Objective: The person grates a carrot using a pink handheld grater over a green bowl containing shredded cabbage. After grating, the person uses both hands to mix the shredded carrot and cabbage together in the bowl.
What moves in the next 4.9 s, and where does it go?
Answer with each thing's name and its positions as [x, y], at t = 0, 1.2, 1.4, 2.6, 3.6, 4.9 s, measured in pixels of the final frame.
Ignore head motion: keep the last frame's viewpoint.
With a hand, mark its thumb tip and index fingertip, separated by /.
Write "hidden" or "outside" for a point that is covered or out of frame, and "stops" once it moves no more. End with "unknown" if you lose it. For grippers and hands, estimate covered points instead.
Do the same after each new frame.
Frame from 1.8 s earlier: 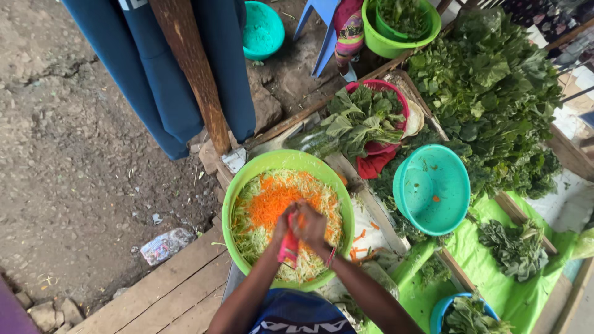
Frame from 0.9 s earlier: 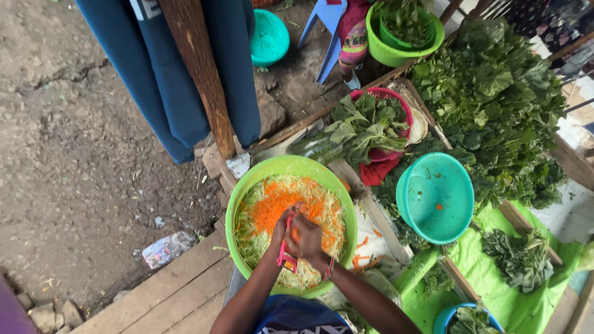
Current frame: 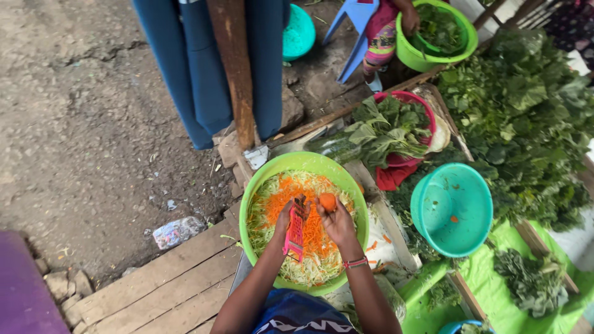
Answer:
carrot: [327, 202] [309, 208] [301, 219] [309, 212] [317, 205] [296, 223]
left hand: [292, 199]/[302, 197] [294, 200]/[306, 201] [291, 199]/[303, 199] [298, 198]/[308, 198] [305, 198]/[315, 198] [290, 193]/[298, 187]
right hand: [338, 197]/[327, 196] [304, 216]/[310, 200] [303, 223]/[307, 204] [306, 221]/[312, 206] [314, 216]/[322, 203] [299, 228]/[303, 214]

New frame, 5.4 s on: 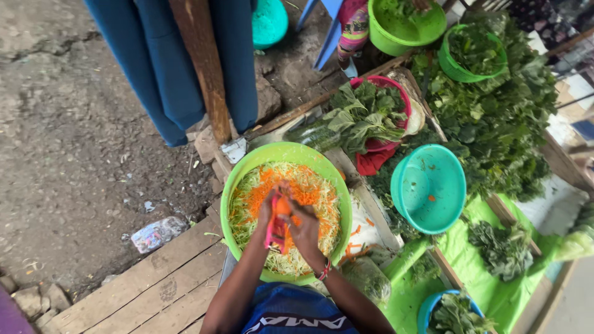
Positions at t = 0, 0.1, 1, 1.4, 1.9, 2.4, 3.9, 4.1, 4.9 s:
pink handheld grater: [274, 224] [270, 224] [272, 225] [281, 227] [283, 224] [278, 225] [257, 209] [233, 208] [187, 216]
carrot: [283, 208] [276, 219] [276, 218] [289, 200] [316, 193] [287, 211] [252, 200] [215, 196] [164, 226]
left hand: [273, 192]/[284, 195] [268, 189]/[281, 191] [270, 190]/[278, 184] [278, 194]/[287, 191] [278, 190]/[289, 185] [275, 191]/[286, 194] [247, 174]/[258, 166] [213, 176]/[221, 162] [149, 191]/[155, 174]
right hand: [280, 218]/[288, 200] [278, 223]/[283, 206] [280, 224]/[285, 207] [289, 209]/[297, 194] [326, 196]/[315, 186] [286, 220]/[291, 200] [256, 210]/[256, 191] [215, 205]/[211, 187] [172, 229]/[158, 210]

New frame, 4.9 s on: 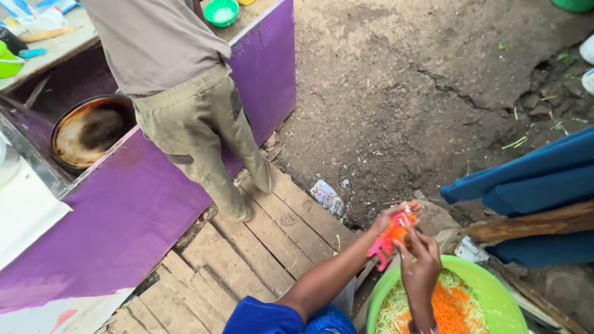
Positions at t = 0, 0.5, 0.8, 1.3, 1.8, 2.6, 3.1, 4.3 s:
pink handheld grater: [390, 238] [419, 310] outside [387, 323] [388, 316] [394, 323] [394, 328] [408, 327]
carrot: [400, 234] [451, 311] outside outside [414, 331] outside outside outside
left hand: [404, 203]/[419, 202] [453, 292]/[466, 300] outside [425, 314]/[434, 324] [426, 312]/[434, 322] [429, 316]/[437, 327] [430, 316]/[438, 327] [444, 310]/[452, 324]
right hand: [399, 241]/[413, 226] [444, 313]/[461, 310] outside outside [407, 333]/[420, 331] outside outside outside

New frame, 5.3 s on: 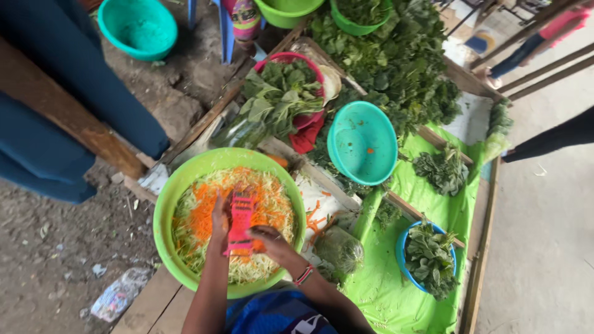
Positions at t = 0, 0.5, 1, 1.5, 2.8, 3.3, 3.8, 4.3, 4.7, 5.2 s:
pink handheld grater: [241, 223] [226, 239] [241, 250] [244, 250] [248, 251] [254, 250] [243, 248] stops
carrot: [257, 242] [258, 224] hidden hidden hidden hidden hidden hidden hidden hidden
left hand: [220, 195]/[240, 188] [211, 205]/[228, 205] [229, 215]/[245, 209] [231, 214]/[243, 206] [231, 214]/[242, 206] [235, 217]/[243, 212] [229, 212]/[239, 207] [232, 211]/[241, 208] [228, 213]/[237, 205] [229, 209]/[238, 200]
right hand: [251, 232]/[246, 232] [260, 217]/[256, 215] [235, 212]/[240, 215] [234, 233]/[241, 232] [234, 215]/[236, 214] [239, 208]/[237, 208] [237, 228]/[244, 233] [236, 220]/[241, 225] [233, 222]/[239, 227] [239, 216]/[244, 234]

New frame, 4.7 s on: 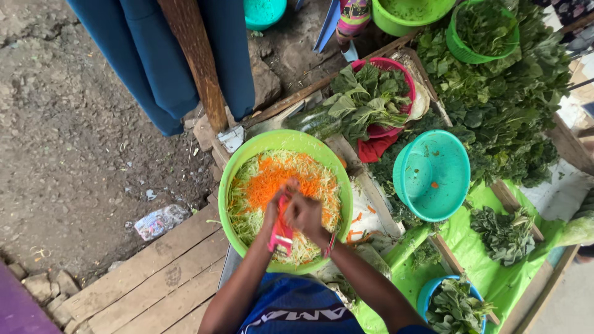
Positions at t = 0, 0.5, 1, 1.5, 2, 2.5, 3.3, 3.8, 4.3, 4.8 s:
pink handheld grater: [282, 227] [284, 226] [289, 227] [288, 229] [286, 222] [284, 225] [290, 234] [291, 237] [292, 239] [284, 231]
carrot: hidden hidden hidden hidden [318, 189] [294, 211] hidden hidden hidden hidden
left hand: [283, 189]/[293, 185] [286, 185]/[296, 181] [284, 190]/[295, 190] [286, 191]/[297, 191] [278, 185]/[287, 177] [281, 188]/[293, 193] [291, 196]/[302, 189] [290, 201]/[300, 198] [290, 200]/[299, 197] [287, 193]/[298, 193]
right hand: [290, 200]/[292, 207] [295, 196]/[292, 214] [295, 189]/[299, 193] [295, 195]/[296, 194] [328, 183]/[314, 186] [285, 214]/[295, 202] [296, 215]/[303, 218] [300, 197]/[302, 195] [301, 191]/[303, 196] [290, 211]/[294, 217]

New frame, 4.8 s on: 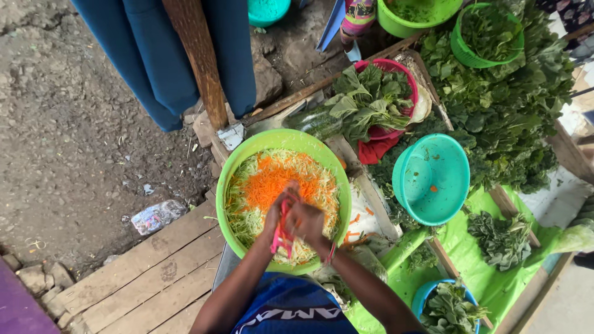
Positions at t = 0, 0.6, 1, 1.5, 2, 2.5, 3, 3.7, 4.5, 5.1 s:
pink handheld grater: [281, 231] [289, 234] [287, 231] [293, 237] [287, 231] [294, 223] [283, 221] [286, 234] stops
left hand: [285, 192]/[296, 192] [288, 195]/[298, 188] [288, 194]/[298, 188] [288, 199]/[298, 192] [286, 194]/[294, 186] [287, 193]/[295, 184] [276, 189]/[285, 180] [283, 200]/[292, 192] stops
right hand: [287, 211]/[291, 217] [294, 204]/[299, 209] [295, 198]/[299, 202] [295, 198]/[304, 200] [289, 208]/[293, 211] [320, 180]/[319, 181] [305, 208]/[305, 195] [300, 206]/[302, 196] [298, 209]/[296, 203] [291, 208]/[297, 194]

